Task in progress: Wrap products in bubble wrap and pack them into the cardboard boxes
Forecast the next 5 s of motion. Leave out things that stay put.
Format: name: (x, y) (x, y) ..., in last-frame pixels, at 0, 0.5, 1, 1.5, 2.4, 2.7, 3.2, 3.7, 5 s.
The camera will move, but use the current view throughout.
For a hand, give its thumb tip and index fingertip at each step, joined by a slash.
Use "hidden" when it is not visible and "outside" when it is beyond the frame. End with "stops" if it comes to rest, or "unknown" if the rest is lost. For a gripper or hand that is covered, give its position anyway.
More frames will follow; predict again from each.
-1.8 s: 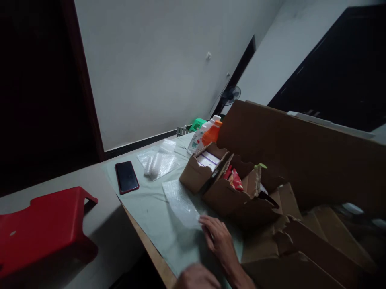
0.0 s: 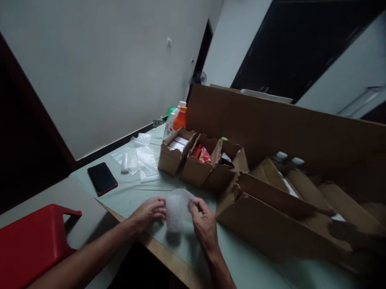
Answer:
long bubble wrap strip: (179, 210) (224, 251) (238, 263) (228, 266) (231, 271) (207, 272) (196, 252) (196, 232) (191, 232)
left hand: (165, 203)/(167, 203) (204, 240)/(203, 240) (186, 225)/(182, 221) (206, 239)/(212, 230) (189, 229)/(189, 231) (174, 245)/(176, 220) (170, 267)/(174, 256) (175, 247)/(173, 252) (176, 251)/(181, 236)
right hand: (190, 202)/(186, 202) (255, 247)/(244, 242) outside/(305, 282) (230, 253)/(223, 236) outside (285, 287)/(273, 281) (233, 241)/(225, 222) (201, 270)/(198, 256) (195, 267)/(189, 255)

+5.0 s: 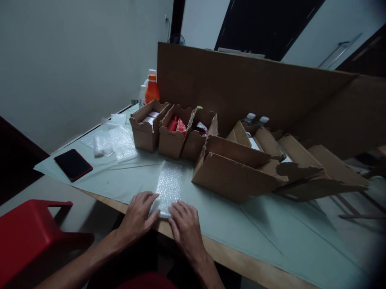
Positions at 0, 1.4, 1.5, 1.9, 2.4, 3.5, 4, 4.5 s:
long bubble wrap strip: (168, 193) (165, 206) (165, 206) (193, 228) hidden (215, 156) (182, 160) (198, 184)
cardboard box with clear cracker packet: (235, 172) (235, 172) (235, 172) (235, 172) (238, 175) (237, 174) (208, 174) (240, 211)
left hand: (156, 209)/(160, 197) (164, 202)/(167, 197) (165, 202)/(168, 197) (188, 213)/(191, 189) (209, 177)/(218, 176) (214, 177)/(206, 157) (183, 189)/(174, 167) (197, 227)/(190, 187)
right hand: (172, 217)/(167, 210) (173, 205)/(170, 203) (174, 207)/(171, 204) (200, 222)/(198, 221) unknown

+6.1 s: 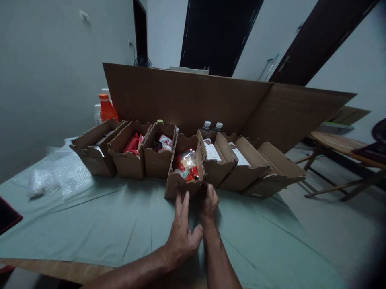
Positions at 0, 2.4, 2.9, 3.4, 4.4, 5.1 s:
short bubble wrap sheet: (75, 177) (75, 177) (68, 173) (100, 212) (156, 233) (156, 259)
cardboard box with clear cracker packet: (186, 169) (184, 144) stops
cardboard box with maroon and white pouch: (160, 150) (199, 182) (190, 187) stops
left hand: (195, 226)/(186, 193) (159, 209)/(160, 186) (75, 191)/(80, 186) (122, 229)/(124, 234) (134, 248)/(141, 223) (131, 220)/(135, 218)
right hand: (211, 185)/(200, 182) (214, 207)/(216, 196) unknown

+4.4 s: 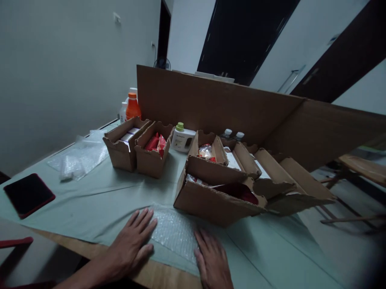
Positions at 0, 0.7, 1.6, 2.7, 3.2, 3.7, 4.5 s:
short bubble wrap sheet: (173, 234) (175, 263) (151, 236) (150, 237) (143, 265) (198, 262) (201, 190)
left hand: (151, 244)/(158, 222) (149, 217)/(152, 215) (140, 245)/(149, 227) (141, 242)/(150, 230) (152, 252)/(156, 241) (175, 220)/(178, 195) (181, 206)/(191, 205)
right hand: (196, 247)/(192, 231) (195, 253)/(192, 247) (176, 274)/(172, 263) (161, 249)/(155, 246) (164, 256)/(162, 253) (203, 259)/(200, 253) (214, 194)/(209, 196)

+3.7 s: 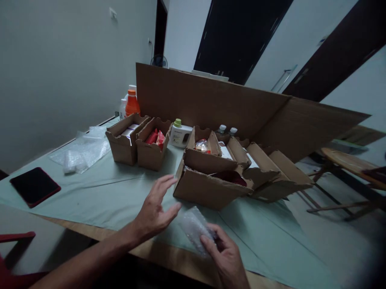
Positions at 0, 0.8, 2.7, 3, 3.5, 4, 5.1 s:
short bubble wrap sheet: (197, 230) (199, 182) (201, 168) (164, 185) (174, 191) (170, 179) hidden
cardboard box with maroon and white pouch: (210, 181) (215, 182) (241, 181) (183, 198) (174, 186) (162, 178) (179, 150)
left hand: (176, 201)/(178, 180) (181, 192)/(190, 189) (191, 185)/(182, 155) (154, 203)/(145, 177) (153, 222)/(141, 196) (150, 230)/(144, 206) (171, 191)/(171, 172)
right hand: (200, 233)/(198, 230) (210, 181)/(205, 184) unknown

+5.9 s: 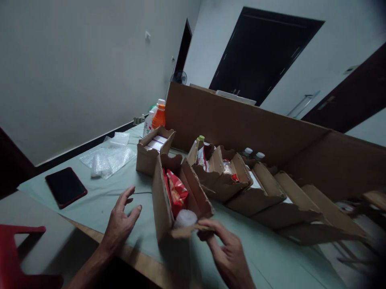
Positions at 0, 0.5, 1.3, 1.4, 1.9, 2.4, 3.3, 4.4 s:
cardboard box with red snack bags: (178, 199) (199, 236) (221, 209) (220, 209) (220, 210) (215, 210) (210, 210) (238, 240)
left hand: (139, 203)/(135, 186) (160, 234)/(163, 211) (183, 215)/(181, 197) (183, 216)/(180, 197) (180, 222)/(180, 198) (178, 218)/(177, 199) (180, 219)/(174, 200) (187, 231)/(180, 210)
right hand: (205, 226)/(197, 224) outside/(222, 263) (236, 239)/(234, 233) (234, 241)/(231, 234) unknown

